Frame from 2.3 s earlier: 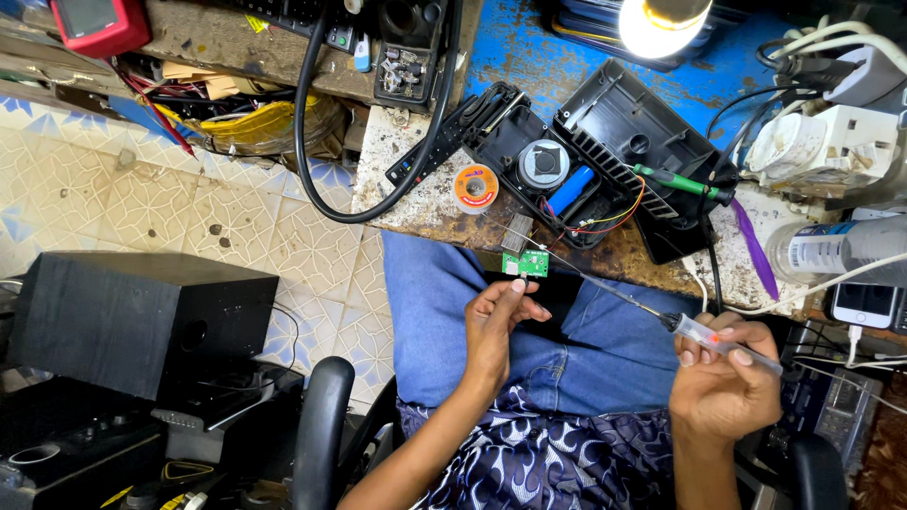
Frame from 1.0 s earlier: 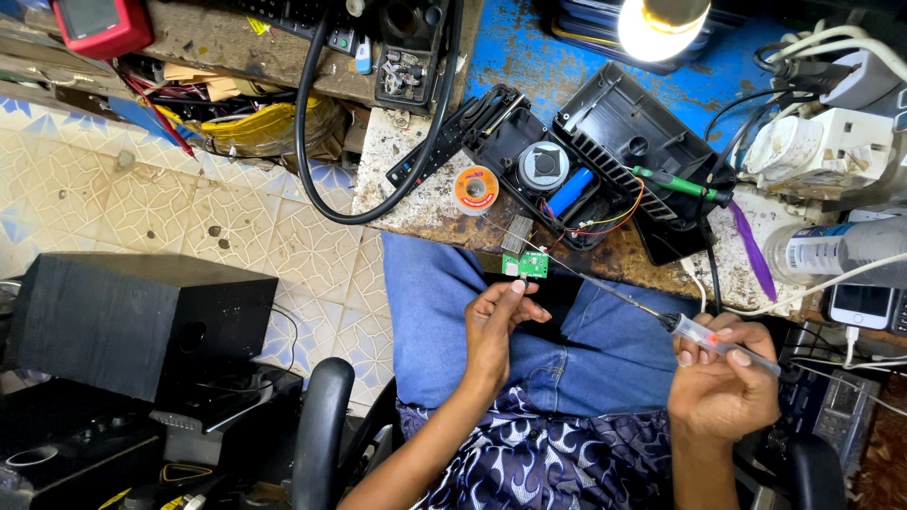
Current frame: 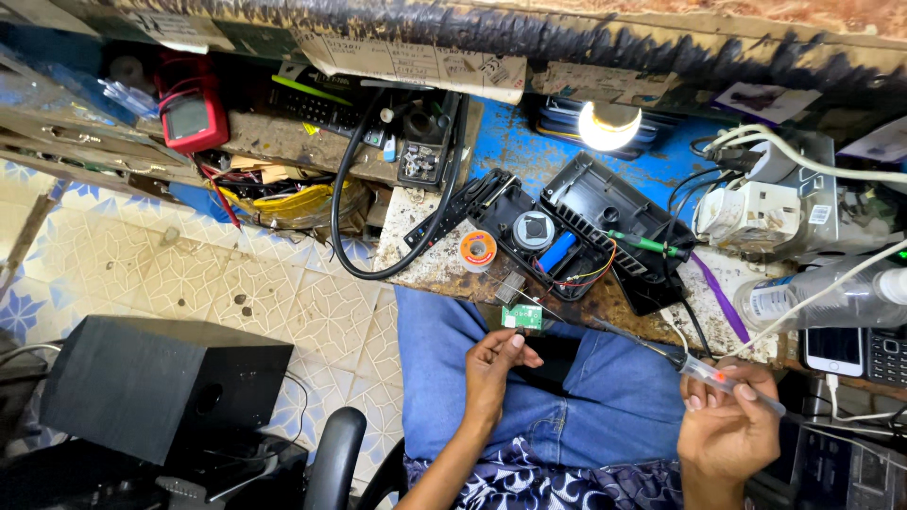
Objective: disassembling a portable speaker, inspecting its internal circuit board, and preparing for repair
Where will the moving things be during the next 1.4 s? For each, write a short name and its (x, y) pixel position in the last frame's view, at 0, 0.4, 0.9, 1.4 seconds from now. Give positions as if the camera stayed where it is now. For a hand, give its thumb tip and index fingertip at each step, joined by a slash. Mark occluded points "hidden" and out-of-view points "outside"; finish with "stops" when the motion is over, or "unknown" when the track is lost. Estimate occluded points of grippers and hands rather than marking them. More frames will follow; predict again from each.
small green circuit board: (522, 317) (521, 320) (503, 327) (444, 256)
left hand: (519, 339)/(524, 334) (516, 335)/(524, 338) (497, 333)/(497, 345) (441, 262)/(446, 275)

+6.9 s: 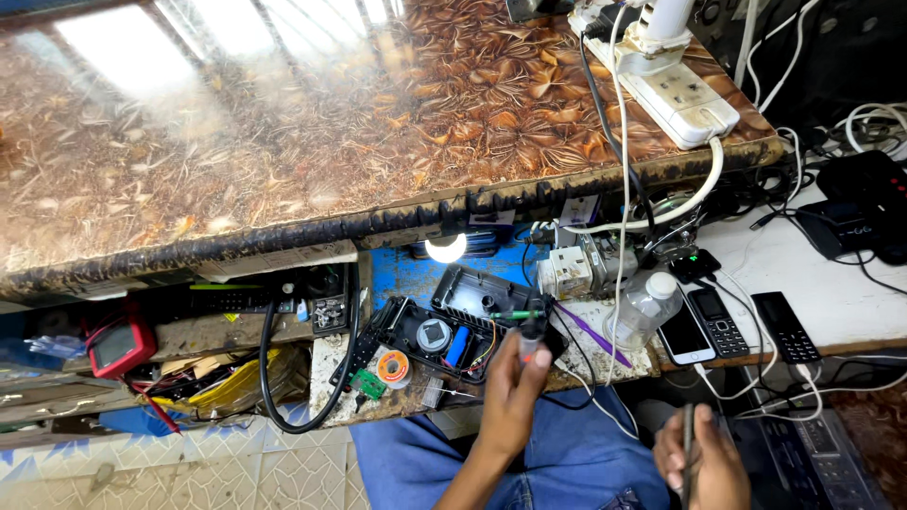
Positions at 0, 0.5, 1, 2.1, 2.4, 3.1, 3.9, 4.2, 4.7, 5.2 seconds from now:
soldering iron with clear handle: (531, 331) (556, 277) stops
flat metal file: (689, 453) (676, 443) (665, 433) (567, 163) (594, 221) (584, 206) (575, 153) (591, 234) (606, 137) (624, 266)
left hand: (544, 354)/(543, 367) (554, 289)/(562, 307) (571, 281)/(578, 297) (572, 283)/(567, 305) (572, 281)/(567, 306) (570, 284)/(570, 309) (572, 286)/(566, 313) (571, 284)/(569, 312) (569, 287)/(560, 300) (548, 276)/(570, 302)

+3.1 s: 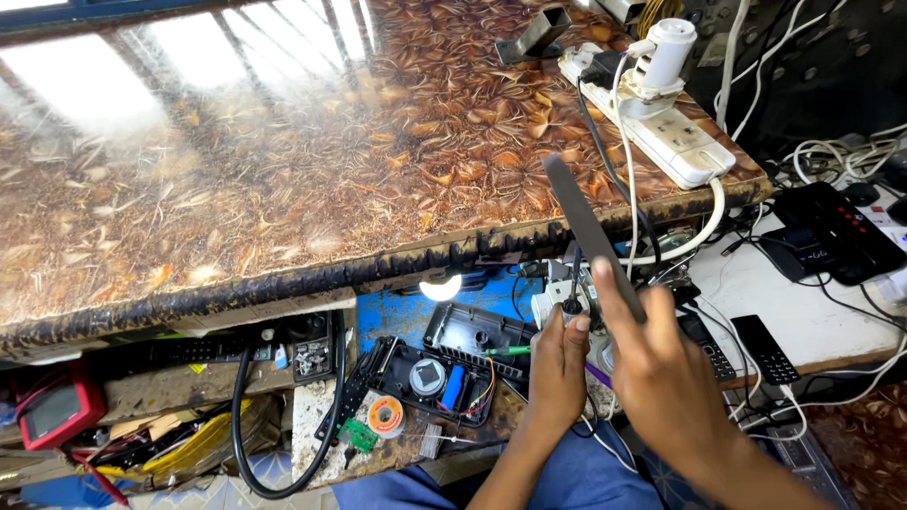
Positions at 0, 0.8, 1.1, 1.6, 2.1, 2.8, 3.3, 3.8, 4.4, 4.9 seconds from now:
flat metal file: (592, 238) (584, 186) (602, 266) (620, 171) (634, 297) (592, 188) (572, 202) (593, 266) (595, 258) (619, 188)
left hand: (579, 316)/(577, 341) (580, 318)/(574, 345) (580, 317)/(577, 344) (578, 319)/(567, 333) (554, 308)/(576, 334) (545, 295)/(575, 325) (549, 294)/(576, 326) (552, 297)/(572, 331) stops
right hand: (630, 332)/(599, 263) (613, 272)/(604, 210) (625, 353)/(618, 293) (633, 271)/(637, 211) (653, 394)/(655, 335) (607, 281)/(604, 226) (594, 292)/(582, 240) (620, 351)/(610, 298) (622, 343)/(606, 287) (642, 290)/(632, 231)

